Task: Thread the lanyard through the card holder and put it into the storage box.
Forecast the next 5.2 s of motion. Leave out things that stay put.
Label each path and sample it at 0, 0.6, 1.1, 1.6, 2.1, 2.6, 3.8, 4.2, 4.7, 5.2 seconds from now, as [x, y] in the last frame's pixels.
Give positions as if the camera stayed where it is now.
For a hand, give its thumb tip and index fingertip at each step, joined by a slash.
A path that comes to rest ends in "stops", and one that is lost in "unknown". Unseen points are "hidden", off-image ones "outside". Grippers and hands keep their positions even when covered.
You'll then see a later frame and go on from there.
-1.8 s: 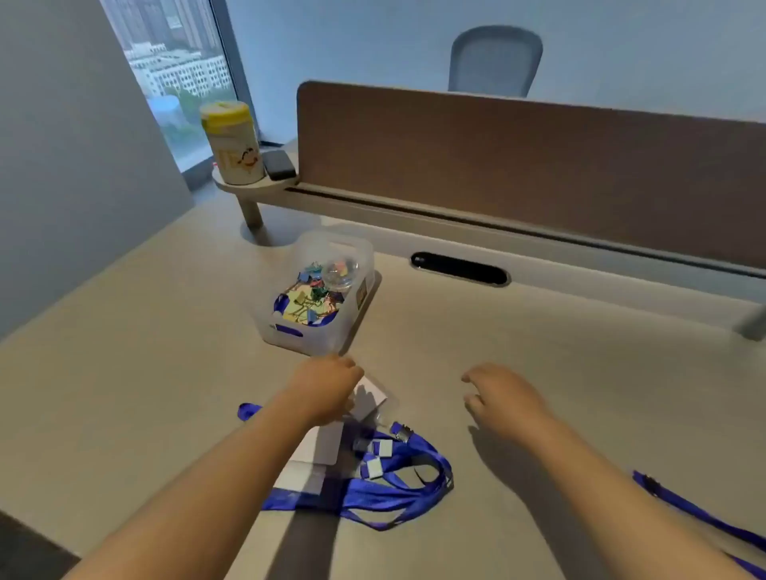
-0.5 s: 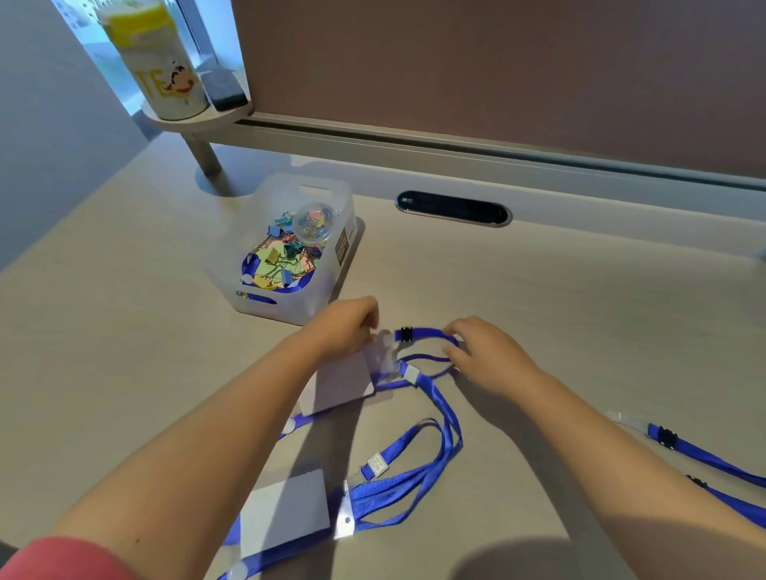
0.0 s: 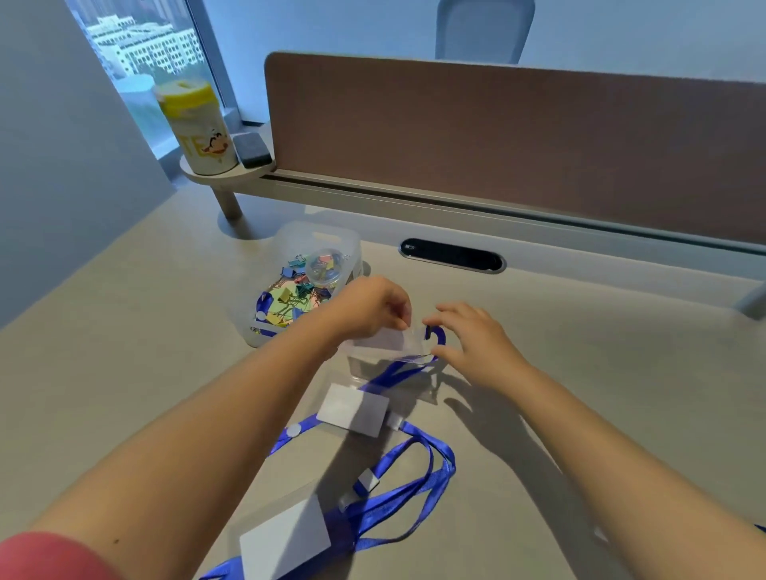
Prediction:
clear card holder with white card: [383, 343] [407, 288] [436, 222] [441, 254] [440, 279] [434, 290] hidden [287, 94] [309, 304] [349, 359]
blue lanyard: [405, 368] [455, 353] [474, 323] [524, 338] [516, 339] [511, 343] [498, 277] [469, 301] [437, 315] [428, 368]
left hand: [404, 319]/[408, 319] [427, 245]/[417, 254] [446, 188]/[441, 160] [445, 222]/[427, 209] [441, 192]/[445, 201] [434, 204]/[444, 216] [331, 114]/[335, 104] [250, 65]/[261, 68] [298, 255]/[302, 257] [345, 319]/[345, 316]
right hand: [429, 341]/[420, 315] [453, 253]/[451, 267] [460, 182]/[451, 189] [452, 205]/[442, 224] [452, 190]/[444, 203] [442, 197]/[436, 206] [395, 65]/[404, 96] [347, 9]/[364, 70] [413, 230]/[392, 211] [441, 368]/[433, 343]

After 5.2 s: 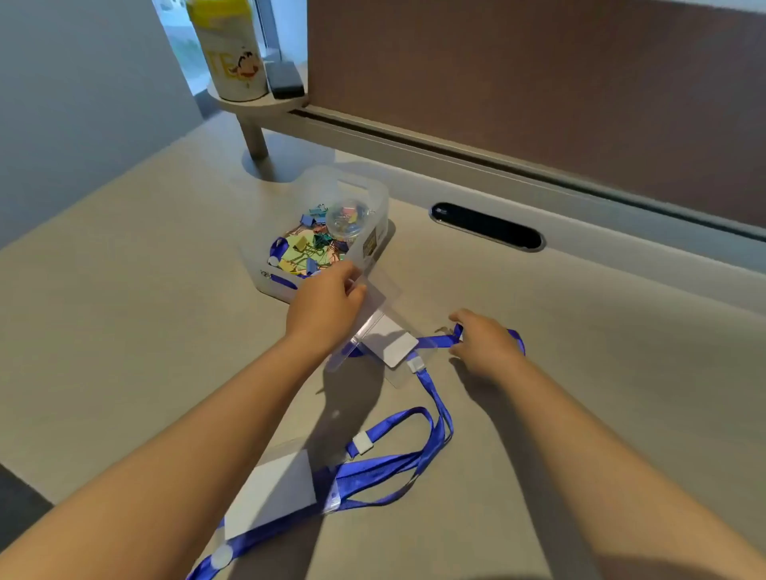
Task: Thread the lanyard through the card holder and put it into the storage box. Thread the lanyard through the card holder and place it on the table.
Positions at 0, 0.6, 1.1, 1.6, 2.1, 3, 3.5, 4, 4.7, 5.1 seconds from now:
clear card holder with white card: [359, 318] [374, 319] [290, 237] [217, 224] [316, 192] [543, 454] [586, 419] [580, 368] [505, 385] [495, 399]
blue lanyard: [443, 342] [449, 329] [374, 214] [273, 238] [269, 330] stops
blue lanyard: hidden hidden hidden hidden hidden outside outside [691, 551] [555, 562] outside
left hand: [361, 274]/[361, 272] [374, 276]/[370, 274] [266, 193]/[278, 195] [197, 175]/[210, 181] [299, 184]/[316, 180] [530, 448]/[559, 430] [575, 414]/[593, 396] [572, 345]/[585, 341] [486, 378]/[512, 342] [488, 386]/[512, 350]
right hand: [457, 344]/[452, 316] [468, 328]/[473, 329] [393, 172]/[397, 174] [291, 218]/[300, 217] [387, 253]/[391, 242] [644, 508]/[648, 474] [679, 445]/[671, 435] [731, 362]/[705, 338] [547, 392]/[523, 430] [547, 400]/[517, 435]

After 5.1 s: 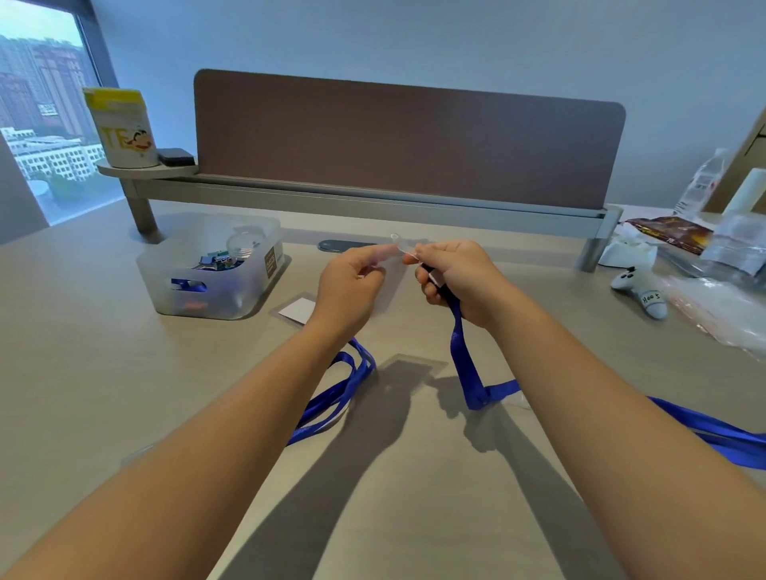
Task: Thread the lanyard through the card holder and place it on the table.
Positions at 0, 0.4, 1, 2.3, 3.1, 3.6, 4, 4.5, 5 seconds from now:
clear card holder with white card: [388, 275] [385, 251] [349, 256] [389, 268] [341, 234] [334, 197] [315, 218] [431, 196] [371, 242]
blue lanyard: [469, 377] [464, 373] [456, 376] [437, 389] [427, 365] [466, 351] [450, 249] [586, 187] [490, 242]
left hand: [378, 257]/[388, 236] [365, 255]/[390, 234] [352, 290]/[383, 265] [382, 244]/[378, 248] [349, 245]/[353, 250] [368, 193]/[370, 199] [341, 219]/[338, 224] [447, 207]/[437, 213] [378, 257]/[375, 259]
right hand: [414, 244]/[402, 265] [414, 239]/[399, 265] [405, 263]/[396, 279] [386, 252]/[383, 257] [406, 260]/[400, 268] [373, 293]/[359, 265] [421, 247]/[420, 243] [580, 196]/[579, 178] [485, 260]/[477, 260]

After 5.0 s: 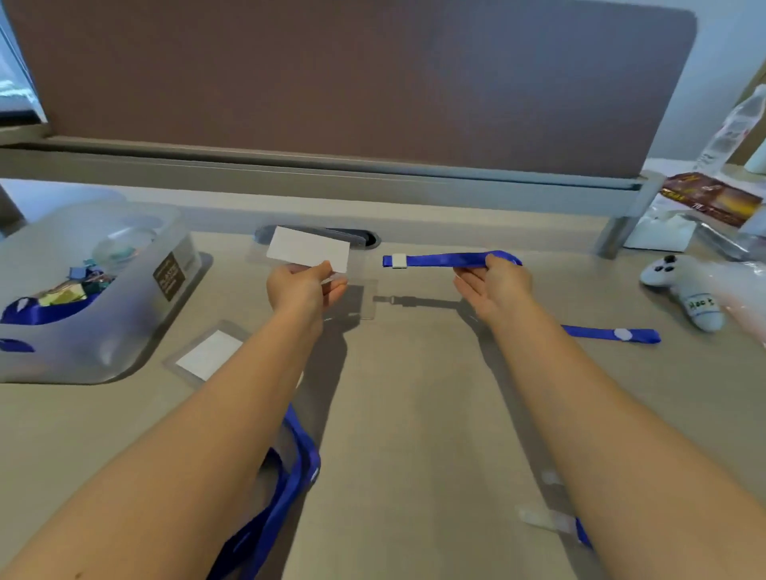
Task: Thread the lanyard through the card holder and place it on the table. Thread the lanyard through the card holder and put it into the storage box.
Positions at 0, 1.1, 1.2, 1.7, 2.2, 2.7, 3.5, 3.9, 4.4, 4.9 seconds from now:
clear card holder with white card: [309, 250] [256, 312] stops
clear card holder with white card: [209, 354] [209, 354] [209, 354] [188, 367] [167, 358] [60, 269] outside [37, 383] [35, 409] [104, 418]
blue lanyard: [291, 478] [274, 502] [280, 497] [233, 478] [287, 491] [279, 486] outside outside [262, 578] [237, 576]
blue lanyard: [497, 259] [425, 510] stops
left hand: [327, 265]/[323, 267] [174, 425]/[175, 391] [162, 435]/[165, 402] [213, 399]/[190, 311] [133, 302]/[149, 293] outside outside outside outside outside/[5, 262]
right hand: [482, 264]/[470, 259] [273, 409]/[295, 414] [285, 410]/[300, 412] [254, 309]/[239, 329] [293, 273]/[278, 280] [98, 250]/[174, 233] outside outside [26, 307]/[56, 302] outside/[42, 256]

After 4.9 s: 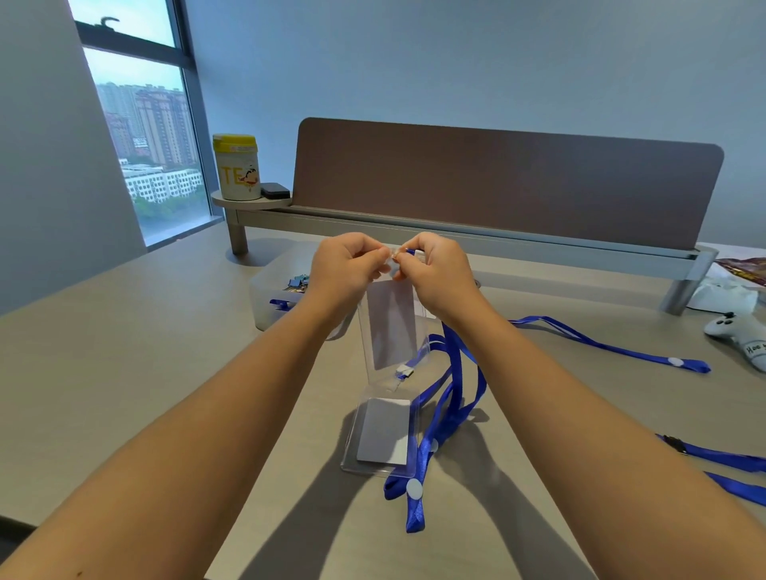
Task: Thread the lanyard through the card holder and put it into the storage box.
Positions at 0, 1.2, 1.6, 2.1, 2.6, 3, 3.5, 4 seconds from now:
clear card holder with white card: [390, 323] [414, 237] [460, 250] [455, 363] [432, 337] [351, 306] [244, 258] [258, 256]
blue lanyard: [461, 389] [490, 359] [524, 390] [485, 441] [544, 424] [460, 316] [323, 257] [311, 285]
left hand: [385, 238]/[391, 246] [403, 216]/[400, 214] [446, 245]/[440, 240] [448, 349]/[451, 349] [418, 324]/[418, 315] [349, 265]/[347, 264] [229, 230]/[230, 227] [241, 233]/[244, 232]
right hand: [399, 241]/[395, 246] [449, 218]/[458, 234] [525, 252]/[522, 253] [486, 461]/[483, 423] [505, 380]/[512, 383] [449, 284]/[446, 287] [327, 229]/[325, 233] [317, 270]/[320, 264]

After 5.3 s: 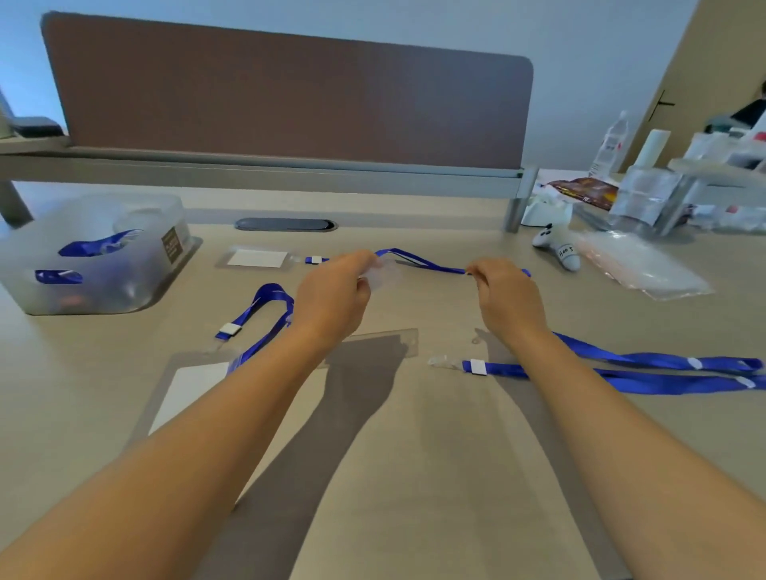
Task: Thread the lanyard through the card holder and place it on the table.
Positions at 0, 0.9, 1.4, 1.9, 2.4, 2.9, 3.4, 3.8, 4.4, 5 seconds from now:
clear card holder with white card: [378, 275] [327, 248] [308, 232] [279, 244] [279, 245] [279, 246] [279, 247] [228, 212] [211, 187] [246, 219]
blue lanyard: [634, 358] [392, 352] [343, 360] [331, 360] [340, 358] [347, 361] [342, 355] [335, 372] [368, 413] [398, 220]
left hand: [361, 266]/[376, 253] [309, 230]/[315, 206] [287, 253]/[309, 226] [262, 235]/[282, 213] [277, 231]/[279, 236] [276, 242]/[270, 242] [263, 219]/[272, 260] [241, 239]/[244, 243] [255, 189]/[252, 193] [277, 240]/[270, 230]
right hand: [482, 268]/[469, 265] [340, 217]/[337, 241] [301, 193]/[305, 237] [288, 229]/[280, 239] [283, 242]/[275, 253] [291, 261]/[285, 244] [298, 225]/[285, 237] [303, 228]/[293, 237] [258, 292]/[253, 267] [418, 208]/[403, 207]

